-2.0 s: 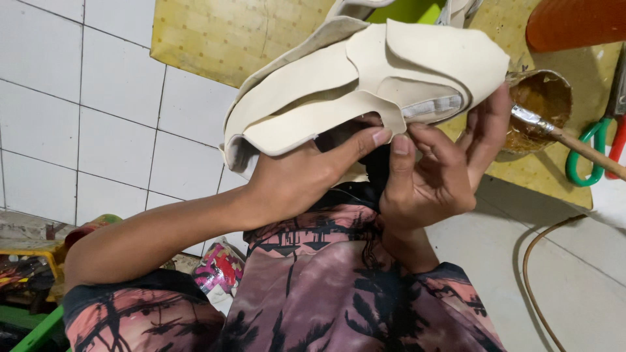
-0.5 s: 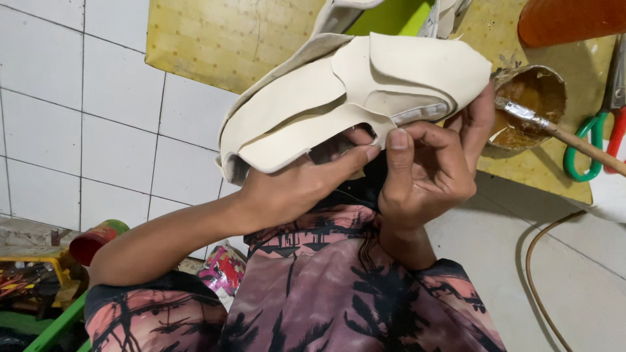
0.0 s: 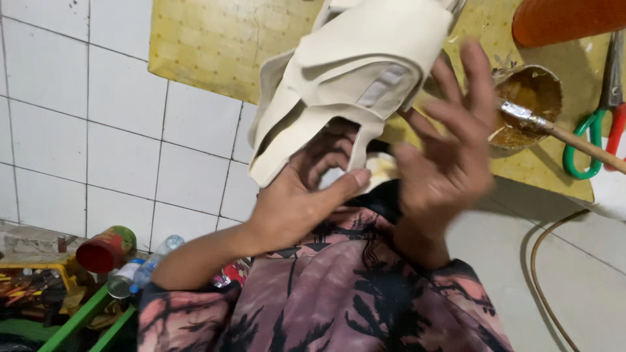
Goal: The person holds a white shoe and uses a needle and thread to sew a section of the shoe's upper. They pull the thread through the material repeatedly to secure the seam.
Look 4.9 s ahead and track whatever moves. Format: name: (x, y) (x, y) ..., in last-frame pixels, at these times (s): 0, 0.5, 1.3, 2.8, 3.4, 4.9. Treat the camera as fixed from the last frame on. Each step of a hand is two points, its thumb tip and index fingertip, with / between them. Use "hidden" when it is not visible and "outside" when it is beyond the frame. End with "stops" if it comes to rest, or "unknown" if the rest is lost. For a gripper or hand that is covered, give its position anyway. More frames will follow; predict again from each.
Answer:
cream sneaker with loose panels: (347, 83) (343, 91) (359, 87) (371, 94) (370, 95) (373, 101)
scissors with green and red handles: (604, 115) (602, 117) (608, 244) (456, 213) (455, 208) (586, 281)
left hand: (368, 179)/(362, 151) (363, 182)/(355, 132) (349, 172)/(372, 162) (336, 166)/(384, 154) (343, 170)/(390, 163) (379, 176)/(368, 141)
right hand: (400, 151)/(422, 105) (603, 153)/(611, 129) (617, 223)/(612, 242) (451, 199)/(423, 214) (456, 242)/(427, 218) (580, 325)/(560, 284)

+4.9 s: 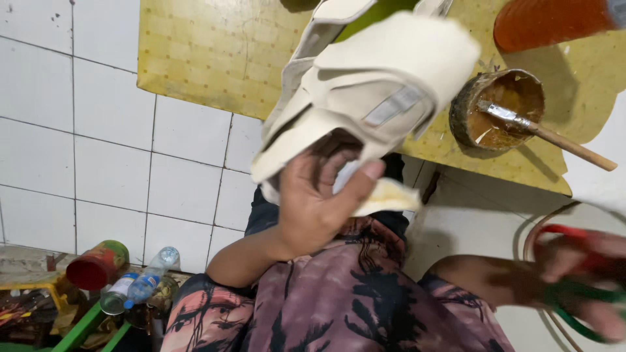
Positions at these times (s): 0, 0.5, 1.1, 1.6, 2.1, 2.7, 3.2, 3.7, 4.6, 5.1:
cream sneaker with loose panels: (367, 103) (185, 105) (551, 198) outside outside outside stops
scissors with green and red handles: (579, 269) (624, 145) outside stops
glue can with brush: (499, 111) (499, 111) (499, 111) (499, 111) (499, 111) (499, 111) (506, 152) outside outside outside
left hand: (375, 176)/(363, 142) (220, 198)/(204, 122) (464, 268)/(484, 202) outside outside outside outside (102, 37)/(122, 67) (379, 241)/(373, 227) outside
right hand: (577, 312)/(554, 273) (616, 143)/(624, 174) (566, 296)/(559, 231) (606, 239)/outside outside outside (532, 158)/(524, 151) outside (367, 245)/(354, 162) unknown

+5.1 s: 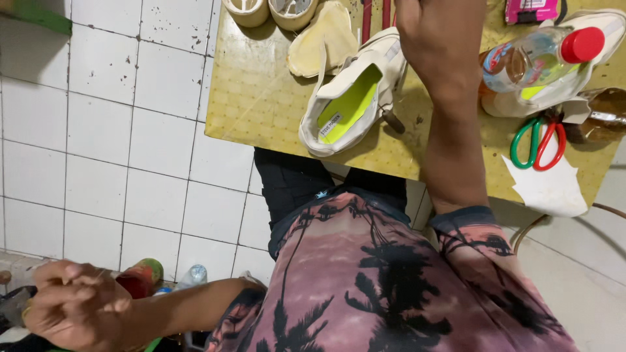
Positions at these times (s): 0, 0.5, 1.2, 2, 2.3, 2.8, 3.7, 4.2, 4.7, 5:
cream sneaker with lime insole: (352, 96) (352, 96) (362, 78) (360, 125) stops
brown-handled sewing awl: (392, 120) (392, 120) (387, 117) (379, 155) (378, 152) (388, 156) (395, 158) (394, 155) (395, 145) (396, 147)
thin cream thread: hidden hidden hidden (331, 95) (331, 95) (331, 95) (331, 95) (331, 95) (331, 95) (358, 148)
left hand: (99, 277)/(87, 280) (147, 222)/(142, 213) (361, 105)/(365, 102) (356, 162)/(364, 155) (358, 163)/(366, 158) (363, 156)/(368, 150) (354, 156)/(360, 150) (358, 155)/(365, 149) (363, 154)/(366, 144) (354, 152)/(343, 130)

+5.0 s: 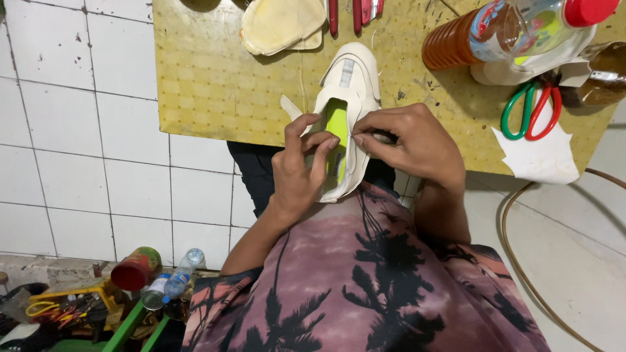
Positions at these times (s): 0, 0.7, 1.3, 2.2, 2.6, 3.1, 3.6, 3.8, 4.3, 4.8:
brown-handled sewing awl: (379, 136) (382, 136) (381, 137) (380, 138) (378, 138) (381, 139) (401, 137) (472, 176) (423, 167) (380, 159)
thin cream thread: (337, 140) (340, 136) (342, 129) (352, 142) (349, 136) (353, 136) (366, 135) (412, 148) (446, 157) (348, 153)
left hand: (333, 145)/(319, 122) (334, 145)/(307, 102) (337, 141)/(337, 124) (348, 146)/(336, 155) (346, 142)/(350, 142) (343, 151)/(350, 146) (344, 149)/(347, 137) (338, 150)/(342, 140) (336, 151)/(338, 142) (333, 159)/(331, 152)
right hand: (361, 141)/(356, 141) (358, 143)/(353, 140) (360, 141)/(354, 140) (364, 143)/(361, 140) (362, 143)/(358, 139) (363, 142)/(362, 140) (383, 139)/(377, 141) (461, 168)/(474, 155) (496, 158)/(506, 147) (362, 158)/(363, 146)

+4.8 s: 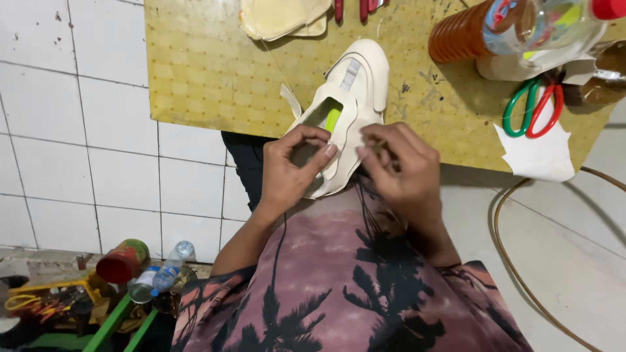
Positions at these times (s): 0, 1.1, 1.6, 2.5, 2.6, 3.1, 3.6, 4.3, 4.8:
brown-handled sewing awl: (383, 152) (362, 180) (363, 178) (363, 174) (363, 174) (367, 172) (368, 170) stops
thin cream thread: (350, 145) (324, 154) (323, 153) (324, 152) (324, 152) stops
left hand: (334, 151)/(331, 144) (320, 156)/(323, 156) (320, 159)/(323, 158) stops
right hand: (364, 150)/(366, 138) (346, 170)/(333, 161) (349, 168)/(332, 161) (351, 164)/(335, 162) (351, 164)/(335, 162) (359, 165)/(337, 157) (362, 161)/(342, 158) (354, 160)/(336, 154) (355, 158)/(336, 155)

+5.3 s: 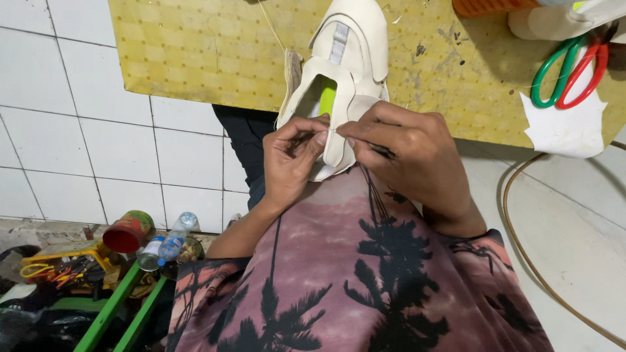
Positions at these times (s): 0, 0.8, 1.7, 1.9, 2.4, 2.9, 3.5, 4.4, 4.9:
brown-handled sewing awl: (377, 149) (383, 142) (384, 138) (385, 135) (392, 120) (388, 128) (376, 129) (399, 144) hidden
thin cream thread: (331, 129) (339, 133) (344, 133) (343, 131) (336, 129) (347, 124) (351, 125) (347, 122) (331, 120)
left hand: (328, 140)/(330, 134) (337, 143)/(338, 136) (340, 142)/(342, 136) (341, 140)/(342, 135) (310, 153)/(317, 160) (339, 129)/(342, 126) (345, 140)/(346, 132) (318, 131)/(338, 133) (312, 136)/(318, 148)
right hand: (357, 135)/(340, 135) (355, 140)/(348, 137) (353, 139)/(351, 138) (351, 139)/(350, 138) (359, 127)/(357, 124) (359, 135)/(355, 127) (363, 130)/(371, 137) (364, 148)/(362, 149) (372, 143)/(355, 136)

